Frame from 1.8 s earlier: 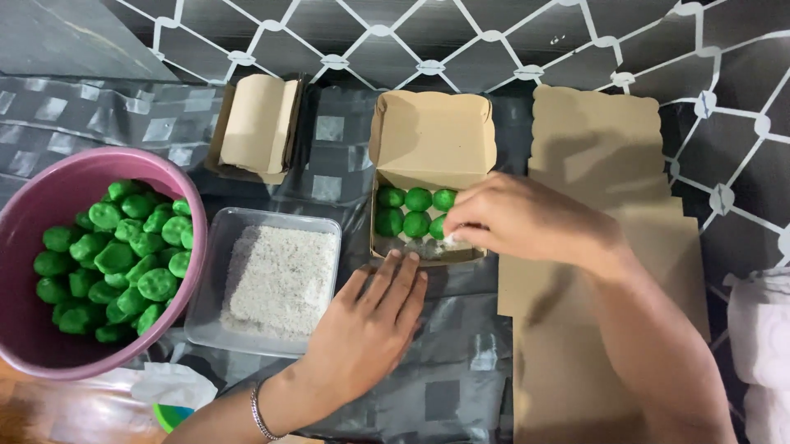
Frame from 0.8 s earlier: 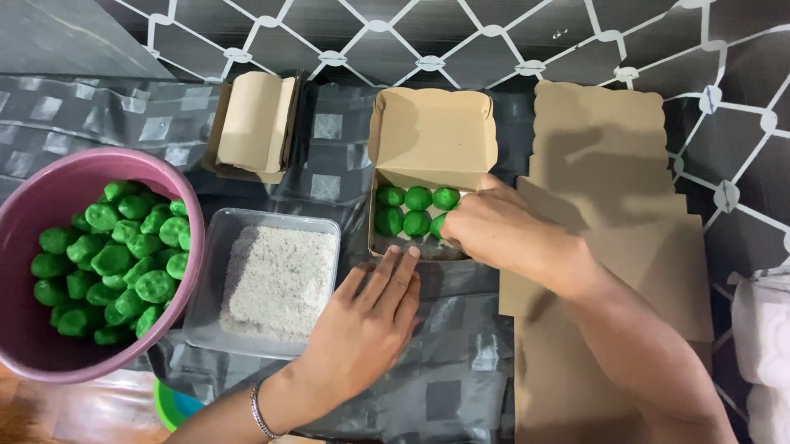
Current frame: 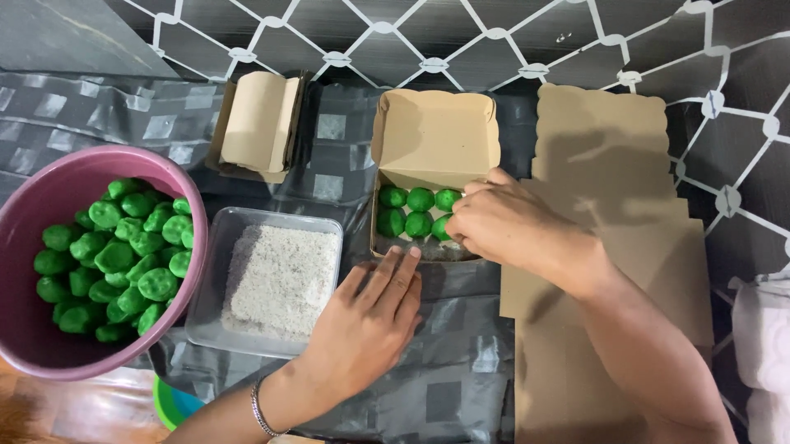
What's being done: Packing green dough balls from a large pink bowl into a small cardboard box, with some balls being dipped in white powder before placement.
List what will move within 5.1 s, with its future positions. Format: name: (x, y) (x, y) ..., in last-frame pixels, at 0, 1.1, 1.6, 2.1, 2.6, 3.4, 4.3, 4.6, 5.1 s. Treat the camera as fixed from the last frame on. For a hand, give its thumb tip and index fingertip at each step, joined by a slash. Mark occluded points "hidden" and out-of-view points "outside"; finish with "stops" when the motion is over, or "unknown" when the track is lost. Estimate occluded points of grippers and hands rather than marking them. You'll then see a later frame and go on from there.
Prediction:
left hand: (418, 315)/(416, 277) (384, 332)/(398, 319) (330, 318)/(358, 315) (326, 309)/(351, 304) (408, 295)/(405, 257) (407, 303)/(409, 267) (404, 303)/(407, 262) (398, 308)/(406, 264) (397, 308)/(404, 278)
right hand: (474, 230)/(478, 249) (318, 236)/(330, 243) (314, 250)/(325, 261) (317, 250)/(313, 260) (389, 230)/(386, 230) (503, 238)/(491, 248) (451, 237)/(444, 253) (445, 237)/(433, 252) (489, 240)/(481, 253)

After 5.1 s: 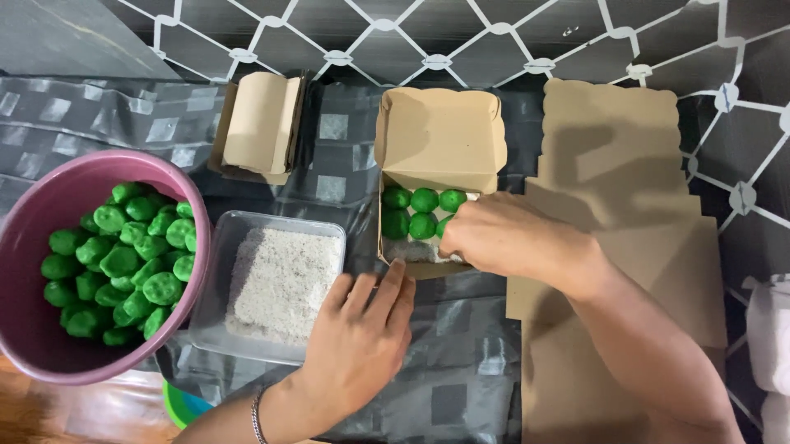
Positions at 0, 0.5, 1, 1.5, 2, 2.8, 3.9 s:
left hand: (401, 312)/(407, 282) (396, 307)/(397, 291) (447, 385)/(411, 403) (439, 369)/(406, 384) (436, 357)/(403, 372) (415, 310)/(408, 275) (387, 292)/(394, 262)
right hand: (494, 242)/(485, 255) (441, 232)/(442, 242) (331, 248)/(326, 272) (329, 250)/(323, 274) (348, 239)/(337, 255) (413, 223)/(412, 229) (455, 241)/(464, 253)

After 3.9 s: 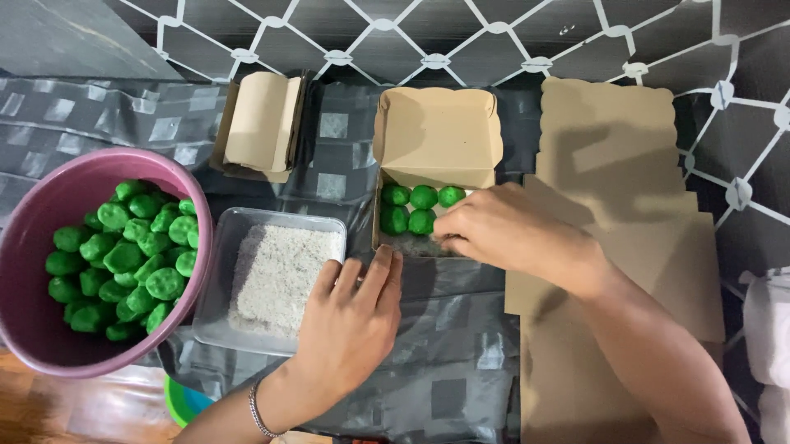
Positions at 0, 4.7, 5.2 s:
left hand: (388, 284)/(395, 255) (231, 412)/(212, 407) (299, 436)/(290, 424)
right hand: (455, 236)/(464, 247) (439, 240)/(438, 235) (427, 285)/(415, 277)

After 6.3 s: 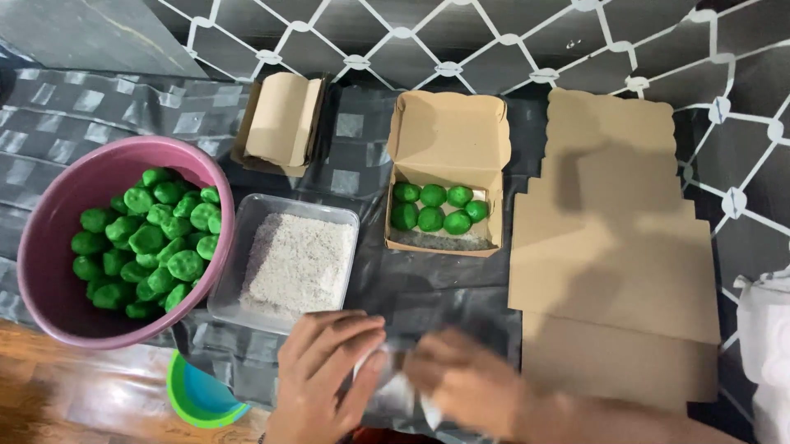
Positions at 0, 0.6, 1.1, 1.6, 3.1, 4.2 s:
white tissue: (397, 385) (425, 303) (392, 295) (368, 339) hidden (234, 346)
left hand: (382, 351)/(383, 336) (393, 338)/(392, 318) (355, 328)/(359, 310) (346, 339)/(351, 318) (385, 389)/(384, 396) (372, 235)/(360, 215)
right hand: (428, 386)/(427, 387) (471, 330)/(449, 307) (434, 323)/(417, 307) (399, 352)/(380, 342) (396, 377)/(371, 360) (501, 179)/(507, 153)

